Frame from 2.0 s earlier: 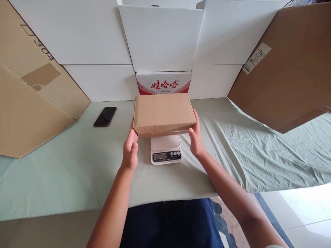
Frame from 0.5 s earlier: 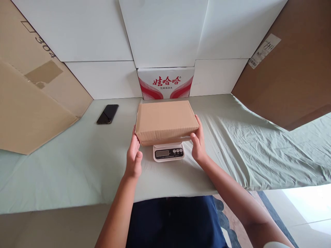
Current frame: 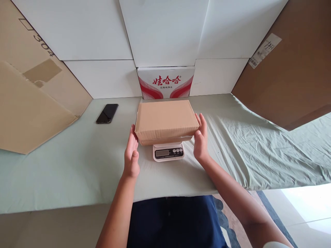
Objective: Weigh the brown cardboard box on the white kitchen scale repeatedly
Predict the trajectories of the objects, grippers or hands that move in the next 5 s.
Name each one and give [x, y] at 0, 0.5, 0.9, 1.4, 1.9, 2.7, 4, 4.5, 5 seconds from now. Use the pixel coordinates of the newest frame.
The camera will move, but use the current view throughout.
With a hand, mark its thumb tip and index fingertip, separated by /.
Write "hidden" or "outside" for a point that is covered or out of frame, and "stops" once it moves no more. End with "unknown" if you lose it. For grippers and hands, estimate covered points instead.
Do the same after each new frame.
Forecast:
small brown cardboard box: [167, 122] [167, 122] [167, 122] [167, 122] [166, 122] [161, 102] [164, 105] stops
right hand: [196, 130]/[200, 114] [196, 129]/[198, 115] [196, 129]/[196, 115] [196, 129]/[196, 115] [194, 131]/[194, 115] [179, 105]/[182, 95] [188, 104]/[187, 99] [183, 105]/[182, 101] [182, 104]/[179, 101]

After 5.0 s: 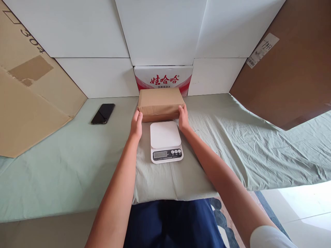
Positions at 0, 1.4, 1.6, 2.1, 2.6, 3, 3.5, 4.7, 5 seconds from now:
small brown cardboard box: [161, 105] [165, 122] [165, 122] [165, 122] [165, 123] [165, 123] [165, 122] [164, 106] [164, 106]
right hand: [180, 104]/[177, 100] [191, 132]/[191, 116] [192, 133]/[193, 116] [203, 126]/[201, 114] [192, 130]/[190, 118] [191, 130]/[190, 118] [192, 132]/[193, 118] [181, 107]/[182, 101] [187, 104]/[190, 98]

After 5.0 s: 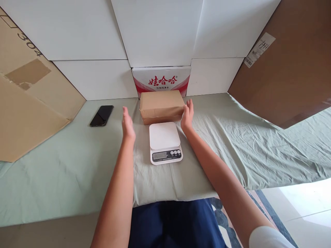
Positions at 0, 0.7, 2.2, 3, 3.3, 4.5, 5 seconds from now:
small brown cardboard box: [162, 107] [161, 107] [163, 123] stops
left hand: [123, 114]/[127, 106] [135, 111]/[139, 104] [133, 152]/[131, 128] [115, 152]/[121, 128] [102, 151]/[116, 128] [121, 144]/[128, 127] [123, 143]/[128, 127]

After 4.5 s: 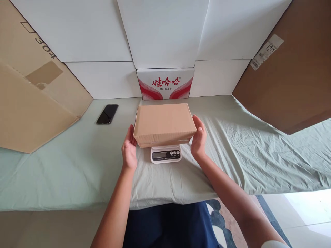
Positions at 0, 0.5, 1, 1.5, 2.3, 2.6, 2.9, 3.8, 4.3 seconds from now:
small brown cardboard box: [165, 125] [165, 125] [165, 125] [163, 125] [158, 99] [161, 106] [162, 106] [162, 106] [159, 97]
left hand: [124, 143]/[131, 126] [125, 142]/[131, 127] [127, 143]/[135, 127] [132, 147]/[138, 129] [137, 112]/[138, 103] [142, 115]/[141, 108] [143, 115]/[143, 108] [141, 113]/[142, 107] [137, 121]/[137, 106]
right hand: [200, 127]/[195, 117] [200, 128]/[193, 118] [203, 127]/[196, 117] [201, 124]/[193, 117] [181, 102]/[182, 93] [179, 108]/[182, 100] [180, 108]/[184, 101] [180, 108]/[178, 105] [182, 107]/[183, 93]

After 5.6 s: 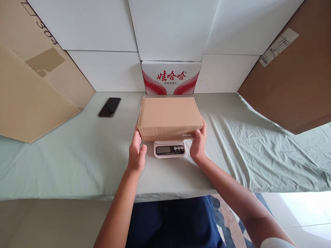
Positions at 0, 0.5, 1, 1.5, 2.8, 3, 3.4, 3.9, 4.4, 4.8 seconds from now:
small brown cardboard box: [170, 119] [170, 118] [170, 119] [170, 119] [166, 102] [167, 101] [167, 101] [167, 98] [172, 117] [171, 120]
left hand: [145, 145]/[141, 123] [145, 144]/[142, 123] [135, 142]/[129, 122] [128, 143]/[131, 124] unknown
right hand: [195, 129]/[197, 116] [196, 128]/[197, 115] [202, 125]/[202, 114] [208, 125]/[202, 117] [185, 105]/[187, 99] [200, 101]/[202, 98] [194, 102]/[192, 99] [184, 104]/[184, 95] [192, 134]/[199, 114] [192, 134]/[198, 117]

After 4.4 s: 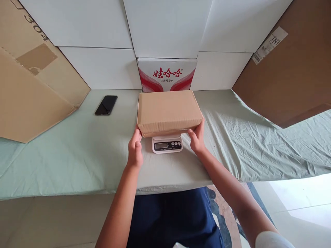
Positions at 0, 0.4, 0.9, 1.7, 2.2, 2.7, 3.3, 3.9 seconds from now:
small brown cardboard box: [169, 114] [168, 117] [167, 116] [168, 116] [168, 116] [168, 116] [168, 115] [164, 99]
left hand: [137, 142]/[142, 122] [135, 140]/[141, 123] [135, 140]/[139, 122] [110, 140]/[124, 121] [126, 138]/[134, 122] [128, 138]/[135, 122] [137, 139]/[140, 122] [136, 105]/[142, 100]
right hand: [188, 130]/[194, 111] [188, 130]/[193, 114] [191, 127]/[195, 113] [210, 118]/[206, 113] [204, 120]/[202, 112] [199, 123]/[197, 113] [190, 128]/[191, 116] [181, 102]/[183, 96]

